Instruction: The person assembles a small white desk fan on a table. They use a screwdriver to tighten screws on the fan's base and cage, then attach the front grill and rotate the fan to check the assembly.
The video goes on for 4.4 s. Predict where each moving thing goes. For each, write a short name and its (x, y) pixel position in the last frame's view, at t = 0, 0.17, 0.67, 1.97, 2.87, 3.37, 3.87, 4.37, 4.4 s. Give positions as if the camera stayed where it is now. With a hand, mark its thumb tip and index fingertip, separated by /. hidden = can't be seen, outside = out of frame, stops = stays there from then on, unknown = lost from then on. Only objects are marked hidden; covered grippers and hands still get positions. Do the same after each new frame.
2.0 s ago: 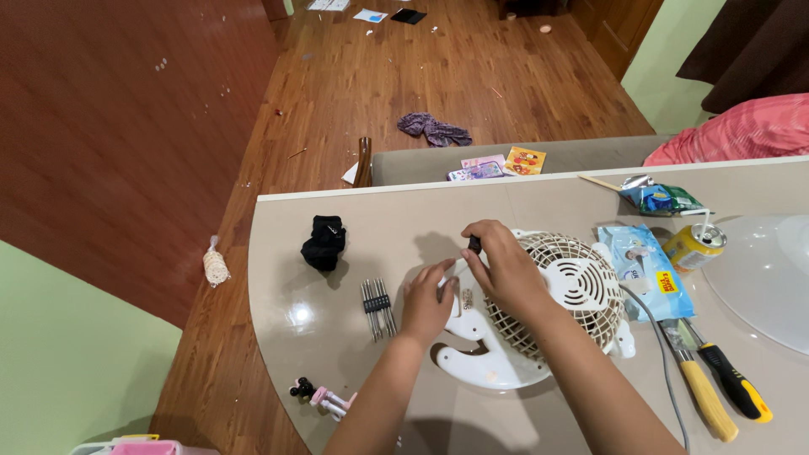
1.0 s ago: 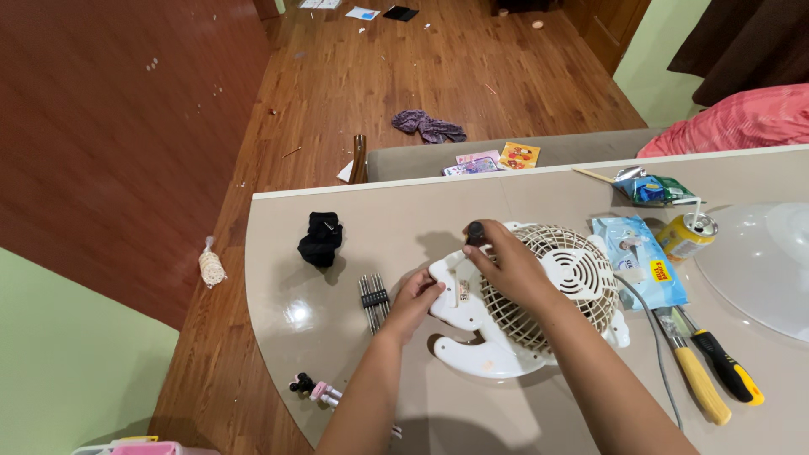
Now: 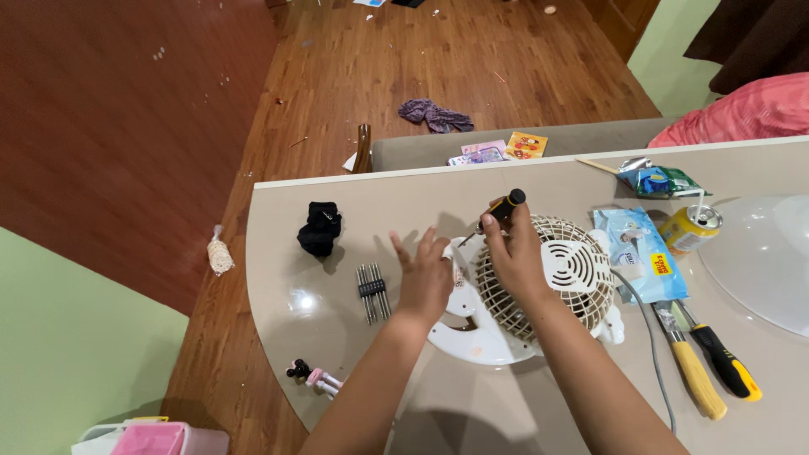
small black and yellow screwdriver: (501, 211) (500, 208) (486, 207) (452, 253) (510, 230) (505, 243) (508, 265) (498, 279) (498, 278)
left hand: (445, 278)/(446, 282) (437, 271)/(433, 271) (405, 306)/(408, 297) (450, 287)/(439, 273) (450, 315)/(445, 299) (423, 311)/(427, 291) (467, 299)/(451, 269) (469, 287)/(459, 266) (469, 288)/(460, 266)
right hand: (488, 218)/(495, 207) (484, 217)/(492, 205) (474, 215)/(484, 205) (443, 266)/(445, 251) (493, 234)/(510, 221) (490, 250)/(503, 236) (495, 281)/(508, 247) (487, 295)/(497, 264) (487, 296)/(495, 265)

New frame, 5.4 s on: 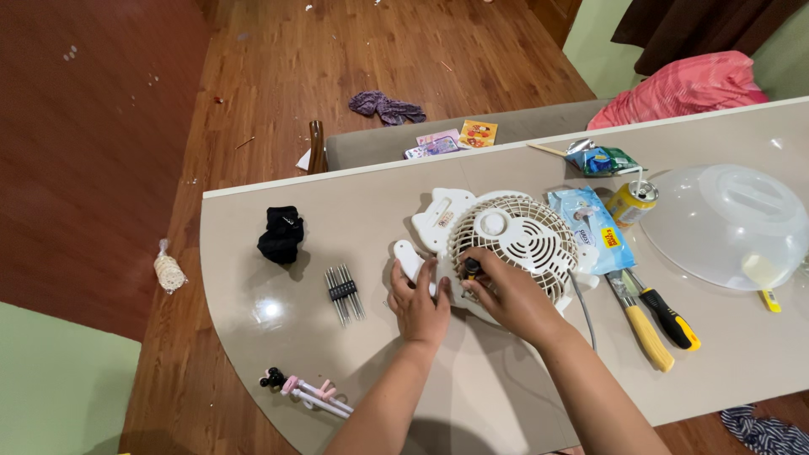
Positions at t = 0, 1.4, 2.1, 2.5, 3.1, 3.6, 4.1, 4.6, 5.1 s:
left hand: (446, 281)/(435, 263) (444, 292)/(446, 261) (463, 296)/(462, 288) (463, 300)/(446, 260) (478, 303)/(446, 257) stops
right hand: (464, 288)/(465, 257) (467, 291)/(466, 264) (456, 288)/(453, 263) (460, 248)/(463, 281) (455, 265)/(480, 262) (466, 285)/(473, 268) (472, 292)/(477, 284) (469, 271)/(484, 259) (461, 275)/(475, 264)

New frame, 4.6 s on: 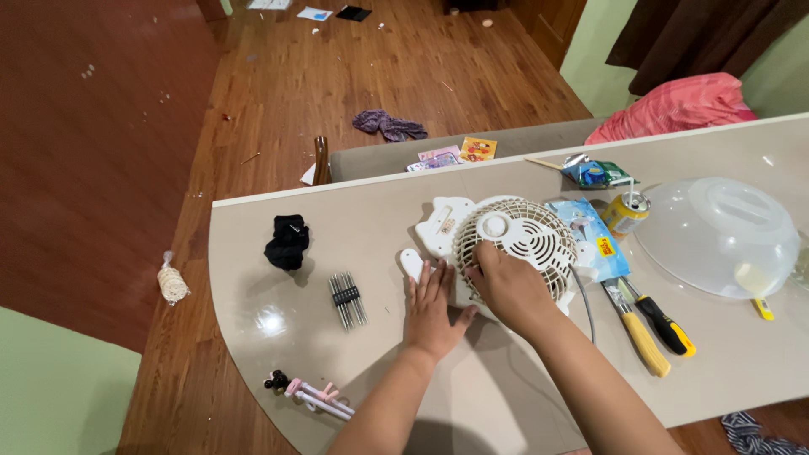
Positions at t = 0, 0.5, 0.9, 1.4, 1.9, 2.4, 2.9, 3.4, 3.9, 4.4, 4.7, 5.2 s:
left hand: (475, 309)/(448, 267) (472, 308)/(448, 267) (473, 308)/(448, 267) (453, 299)/(441, 268) stops
right hand: (469, 273)/(483, 262) (461, 277)/(475, 266) (471, 274)/(481, 257) (484, 286)/(469, 264) (476, 251)/(482, 276) (499, 246)/(487, 268) (481, 251)/(485, 269) (460, 261)/(477, 271) (489, 289)/(492, 275) (481, 287)/(482, 278) (476, 277)/(501, 266) (473, 277)/(492, 264)

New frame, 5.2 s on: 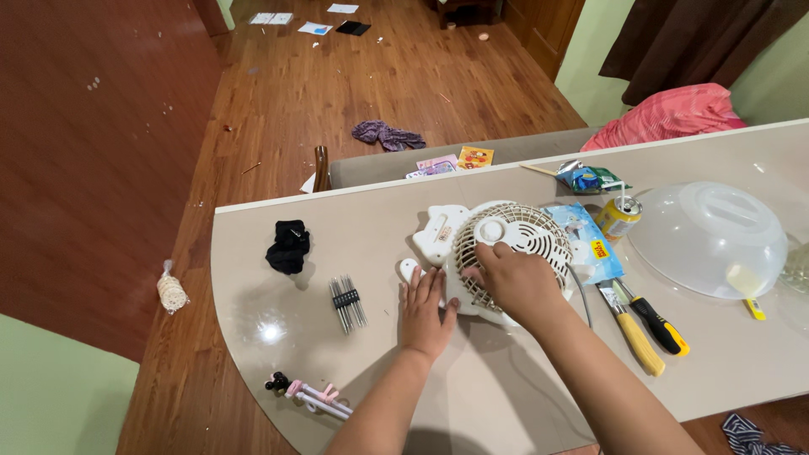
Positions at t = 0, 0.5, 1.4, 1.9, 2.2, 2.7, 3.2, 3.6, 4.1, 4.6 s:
small black and yellow screwdriver: hidden (486, 277) (486, 272) (485, 278) (487, 274) (477, 272) (478, 257) (475, 258) (475, 252) (479, 250)
right hand: (470, 275)/(489, 262) (477, 291)/(472, 268) (468, 267)/(477, 263) (492, 290)/(479, 273) (470, 275)/(482, 255) (466, 285)/(469, 267) (469, 270)/(474, 246) (457, 267)/(466, 244) (471, 265)/(465, 236) (471, 269)/(470, 237)

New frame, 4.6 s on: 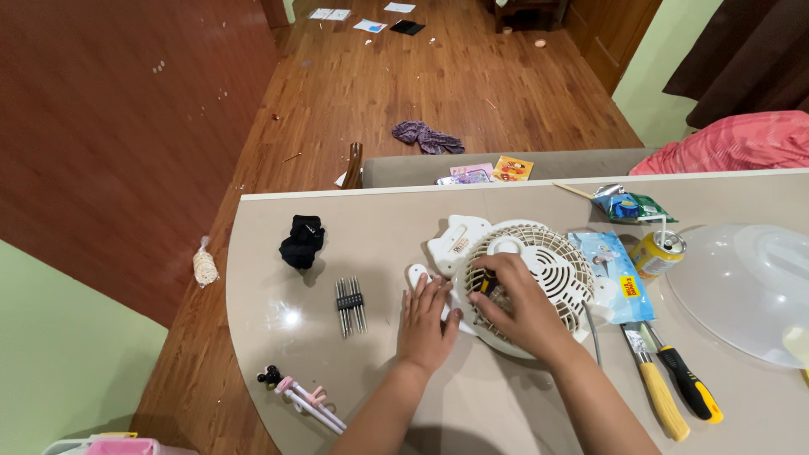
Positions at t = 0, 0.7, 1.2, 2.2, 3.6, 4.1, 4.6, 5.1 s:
small white desk fan: (517, 284) (517, 284) (518, 286) (519, 287) (516, 288) (515, 278) (500, 281) (490, 282)
small black and yellow screwdriver: (487, 282) (493, 274) (492, 282) (500, 283) (493, 282) (471, 290) (555, 274) (540, 287)
left hand: (457, 313)/(448, 286) (456, 312)/(448, 286) (458, 314)/(449, 286) (457, 315)/(449, 288) (422, 278)/(409, 272) (430, 258)/(419, 257) (444, 276)/(404, 266) (514, 301)/(470, 255)
right hand: (476, 300)/(479, 267) (486, 292)/(486, 257) (481, 294)/(479, 261) (487, 292)/(488, 262) (477, 289)/(485, 267) (460, 297)/(467, 266) (517, 273)/(565, 261) (534, 289)/(544, 285)

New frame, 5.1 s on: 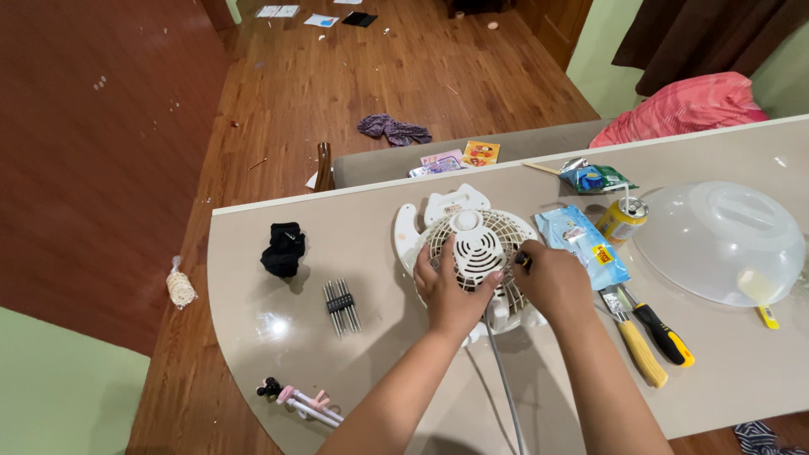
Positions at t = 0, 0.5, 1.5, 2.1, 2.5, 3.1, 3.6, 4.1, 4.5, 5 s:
small black and yellow screwdriver: (521, 260) (543, 255) (554, 258) (600, 253) (573, 276) (559, 278) (561, 275) (551, 276) (539, 284) (548, 283)
left hand: (498, 277)/(451, 238) (481, 270)/(464, 229) (517, 292)/(520, 260) (524, 283)/(524, 252) (526, 287)/(530, 251) (521, 283)/(527, 249) stops
right hand: (516, 263)/(525, 258) (517, 254)/(531, 242) (537, 265)/(537, 256) (594, 241)/(593, 237) (558, 273)/(566, 258) (542, 289)/(547, 261) (549, 287)/(545, 261) (545, 287)/(543, 266) (558, 267)/(547, 281) (559, 252)/(554, 263)

